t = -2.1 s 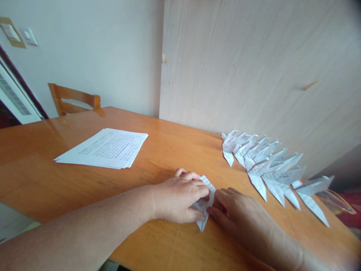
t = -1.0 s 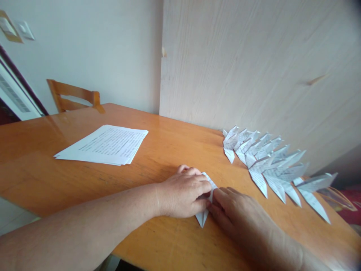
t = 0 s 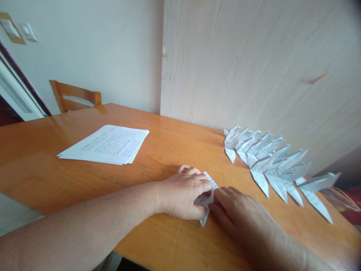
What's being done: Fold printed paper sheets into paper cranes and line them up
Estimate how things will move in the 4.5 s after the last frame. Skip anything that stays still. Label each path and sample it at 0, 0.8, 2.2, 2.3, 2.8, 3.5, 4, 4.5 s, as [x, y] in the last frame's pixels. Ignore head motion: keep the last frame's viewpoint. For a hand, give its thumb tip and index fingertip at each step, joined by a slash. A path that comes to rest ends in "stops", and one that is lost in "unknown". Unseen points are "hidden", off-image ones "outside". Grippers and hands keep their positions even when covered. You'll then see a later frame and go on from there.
partly folded printed paper crane: [208, 199] [206, 199] [208, 199] [208, 199] [205, 198] [206, 197] [202, 195] [200, 196]
left hand: [205, 212]/[207, 198] [205, 208]/[210, 198] [208, 211]/[209, 199] [209, 219]/[208, 199] [208, 220]/[208, 198] [206, 220]/[210, 193] [203, 176]/[206, 171] [199, 184]/[202, 175]
right hand: [214, 204]/[216, 209] [212, 213]/[213, 217] [223, 195]/[233, 207] [226, 191]/[237, 203] [216, 198]/[226, 203] [222, 182]/[227, 188] [229, 181]/[226, 185] [228, 180]/[226, 183]

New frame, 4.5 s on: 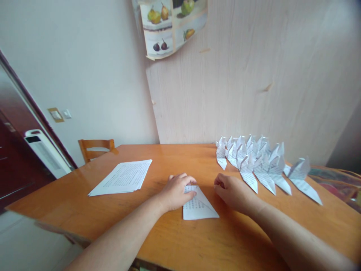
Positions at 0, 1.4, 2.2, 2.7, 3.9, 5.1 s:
partly folded printed paper crane: [198, 205] [191, 202] [198, 201] stops
left hand: [195, 194]/[197, 186] [183, 217]/[192, 202] [191, 198]/[184, 204] [191, 199]/[184, 201] [191, 203]/[194, 197] [191, 201]/[194, 196]
right hand: [218, 186]/[218, 189] [204, 214]/[201, 215] [214, 201]/[216, 209] [212, 208]/[217, 212] [213, 209]/[217, 213] [220, 211]/[222, 214]

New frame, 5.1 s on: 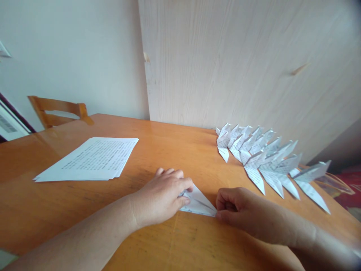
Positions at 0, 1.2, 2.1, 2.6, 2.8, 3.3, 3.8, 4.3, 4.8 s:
partly folded printed paper crane: [196, 202] [197, 202] [193, 203] [191, 200] stops
right hand: [224, 216]/[226, 220] [223, 213]/[229, 218] [213, 224]/[197, 207] [204, 241]/[192, 209] [203, 244]/[192, 212] [202, 240]/[191, 211] [195, 230]/[190, 220] [192, 233]/[186, 219] [190, 235]/[181, 219]

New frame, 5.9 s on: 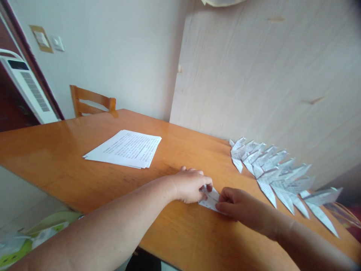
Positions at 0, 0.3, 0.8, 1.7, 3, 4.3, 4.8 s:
partly folded printed paper crane: [212, 200] [209, 198] [209, 196] [213, 200] [215, 201] [216, 208] [214, 205]
left hand: [207, 199]/[211, 193] [205, 200]/[211, 193] [206, 208]/[212, 194] [204, 207]/[211, 194] [203, 206]/[211, 194] [205, 192]/[209, 191] [207, 193]/[210, 194]
right hand: [219, 208]/[224, 210] [211, 205]/[219, 208] [207, 204]/[217, 209] [226, 213]/[231, 213] [244, 221]/[244, 219] [222, 258]/[214, 229] unknown

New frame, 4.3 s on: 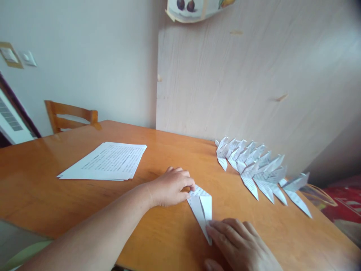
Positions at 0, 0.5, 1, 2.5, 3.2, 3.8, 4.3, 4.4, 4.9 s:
partly folded printed paper crane: [202, 210] [201, 208] [202, 213] [201, 227] hidden hidden hidden hidden hidden
left hand: [190, 196]/[195, 194] [193, 197]/[197, 197] [195, 198]/[199, 198] [197, 227]/[201, 198] unknown

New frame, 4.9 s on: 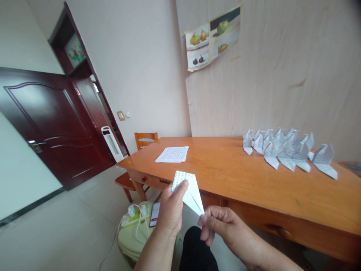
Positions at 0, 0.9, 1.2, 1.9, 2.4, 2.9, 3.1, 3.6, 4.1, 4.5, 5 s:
partly folded printed paper crane: [190, 191] [189, 188] [190, 189] [198, 193] [200, 192] [206, 199] [213, 191] [205, 190] [211, 199] [217, 205] [218, 206]
left hand: [188, 182]/[188, 178] [187, 178]/[187, 174] [189, 179]/[190, 177] [191, 182]/[196, 185] [195, 186]/[199, 187] [199, 187]/[203, 193] [199, 187]/[194, 187] [213, 193]/[211, 190] [213, 198]/[219, 195] [219, 203]/[223, 198] [219, 201]/[222, 201]
right hand: [202, 215]/[201, 230] [203, 213]/[200, 226] [205, 214]/[201, 227] [206, 215]/[204, 225] [207, 214]/[207, 226] [209, 207]/[213, 225] [215, 199]/[221, 217] [214, 209]/[213, 204] [222, 196]/[221, 199] [223, 197]/[231, 210] [223, 197]/[231, 211]

